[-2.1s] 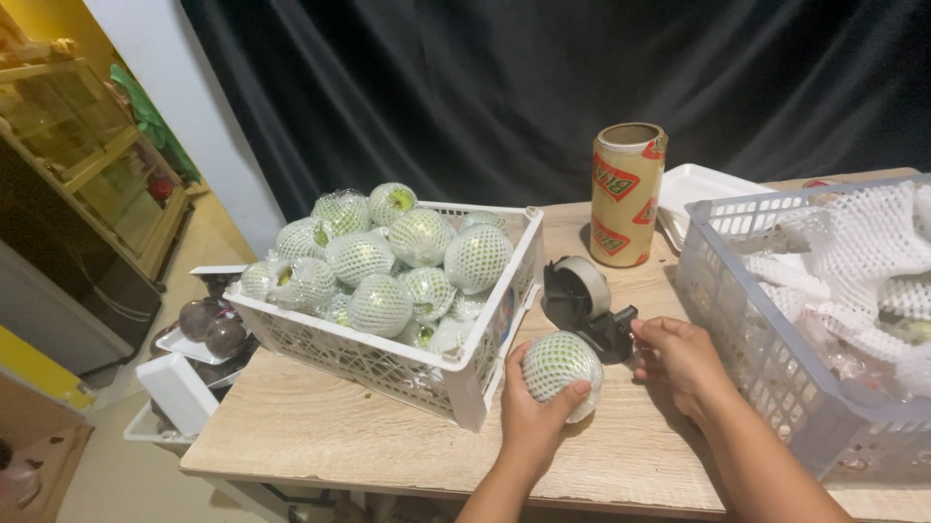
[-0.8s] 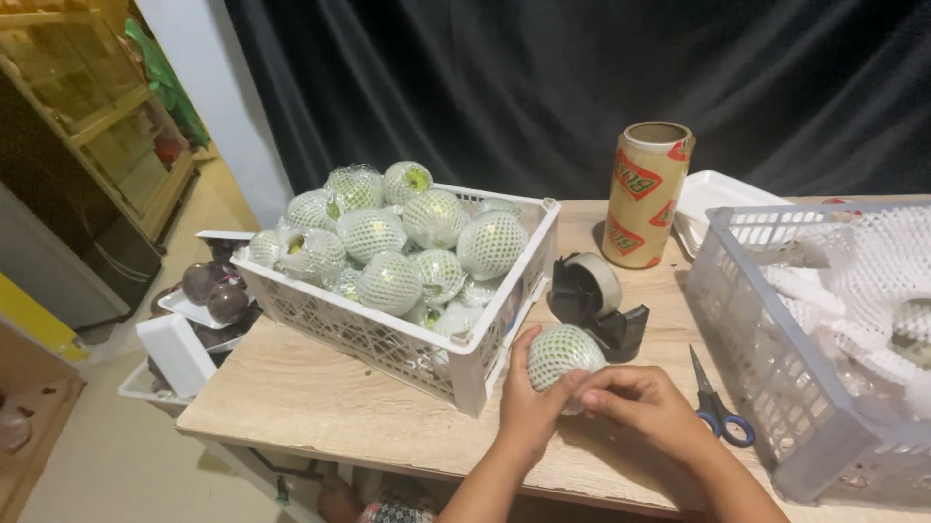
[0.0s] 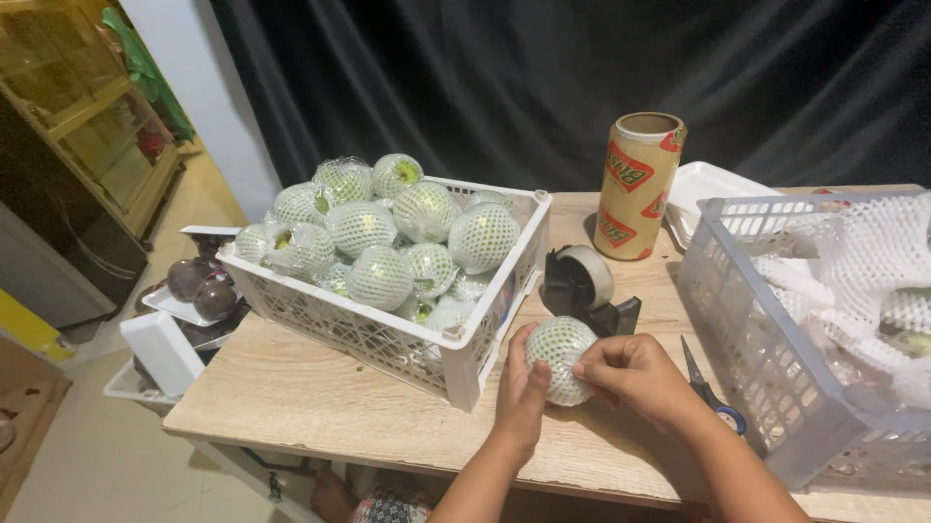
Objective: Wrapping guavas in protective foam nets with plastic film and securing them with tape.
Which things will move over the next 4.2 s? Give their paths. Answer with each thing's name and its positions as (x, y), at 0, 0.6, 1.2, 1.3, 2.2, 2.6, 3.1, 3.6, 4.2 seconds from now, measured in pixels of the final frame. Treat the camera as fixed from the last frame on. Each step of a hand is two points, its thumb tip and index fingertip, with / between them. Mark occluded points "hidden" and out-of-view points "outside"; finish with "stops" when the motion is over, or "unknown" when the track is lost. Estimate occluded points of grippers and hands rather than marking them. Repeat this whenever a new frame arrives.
guava in foam net and plastic film: (561, 359) (555, 353) (562, 366) (565, 362) (596, 380) (601, 378) (598, 379) (597, 377) (603, 382)
left hand: (542, 364)/(538, 324) (565, 356)/(521, 323) (552, 363)/(534, 327) (565, 375)/(534, 327) (598, 414)/(581, 343) (622, 414)/(577, 337) (613, 418)/(578, 342) (602, 417)/(590, 349) (606, 421)/(593, 352)
right hand: (573, 368)/(582, 384) (573, 362)/(597, 386) (585, 378)/(604, 356) (606, 362)/(597, 350) (615, 382)/(615, 366) (633, 355)/(641, 364) (643, 361)/(638, 373) (652, 411)/(657, 370) (641, 401)/(636, 366)

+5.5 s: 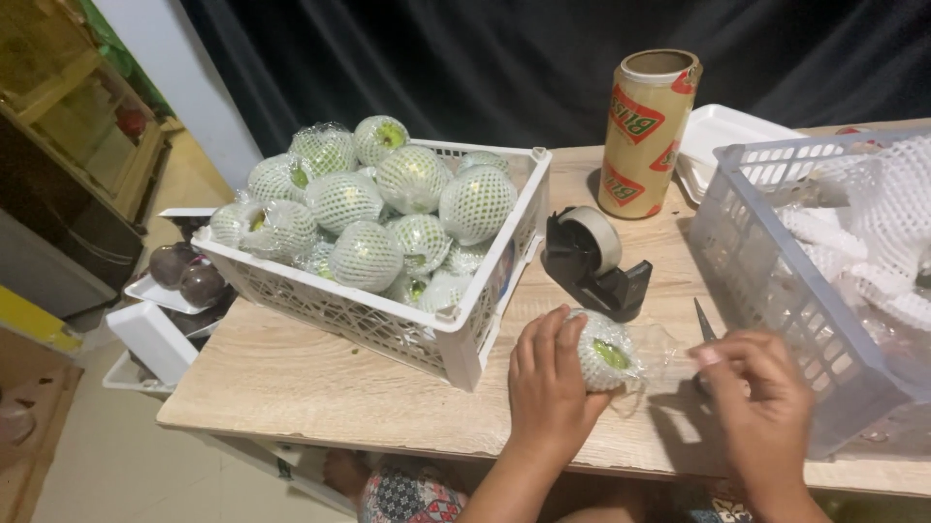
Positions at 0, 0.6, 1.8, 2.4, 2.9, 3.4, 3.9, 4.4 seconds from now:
guava in foam net and plastic film: (601, 353) (599, 351) (597, 396) (653, 493) (628, 487) (669, 502) outside (687, 501)
left hand: (615, 391)/(580, 321) (592, 380)/(578, 321) (568, 373)/(585, 353) (602, 470)/(562, 487) (544, 433)/(553, 482) (627, 505)/outside outside/(593, 518) outside/(633, 514)
right hand: (702, 356)/(695, 354) (608, 365)/(628, 357) (609, 419)/(619, 376) outside/(626, 448) outside/(661, 436) (700, 468)/(641, 441) (669, 485)/(632, 476) (687, 469)/(659, 493)

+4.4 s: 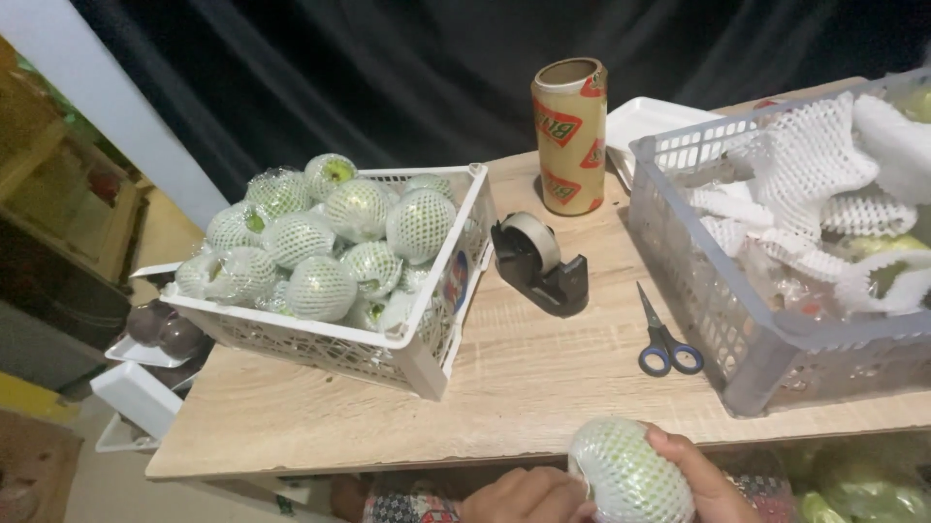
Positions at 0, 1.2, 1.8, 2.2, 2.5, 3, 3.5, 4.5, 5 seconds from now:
guava in foam net and plastic film: (628, 474) (534, 341) stops
left hand: (596, 503)/(581, 494) (553, 359)/(525, 302) (545, 337)/(530, 303) (540, 338)/(525, 304) (541, 337)/(526, 304) (541, 337)/(527, 306) (540, 336)/(526, 304) (526, 335)/(517, 304) (541, 345)/(526, 305)
right hand: (627, 444)/(606, 471) (551, 258)/(565, 265) (586, 251)/(589, 255) (576, 272)/(578, 288) (578, 286)/(580, 297) (584, 276)/(581, 288) (586, 295)/(584, 300) (573, 334)/(570, 292) (541, 345)/(522, 293)

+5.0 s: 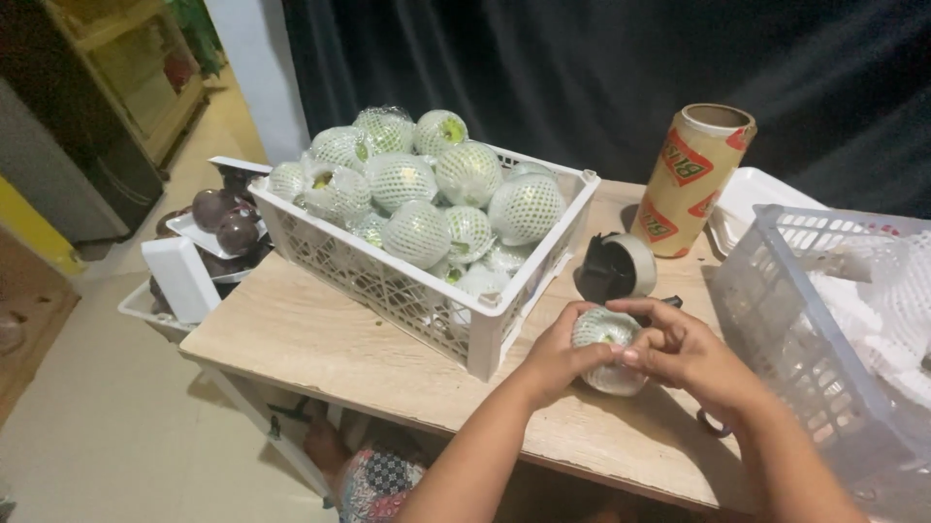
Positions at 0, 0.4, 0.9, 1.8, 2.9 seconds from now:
left hand: (628, 355)/(610, 314) (624, 352)/(611, 316) (626, 339)/(609, 315) (597, 350)/(603, 316) (620, 354)/(595, 311)
right hand: (620, 355)/(611, 302) (617, 360)/(597, 310) (616, 355)/(600, 310) (620, 353)/(611, 330) (638, 343)/(649, 335)

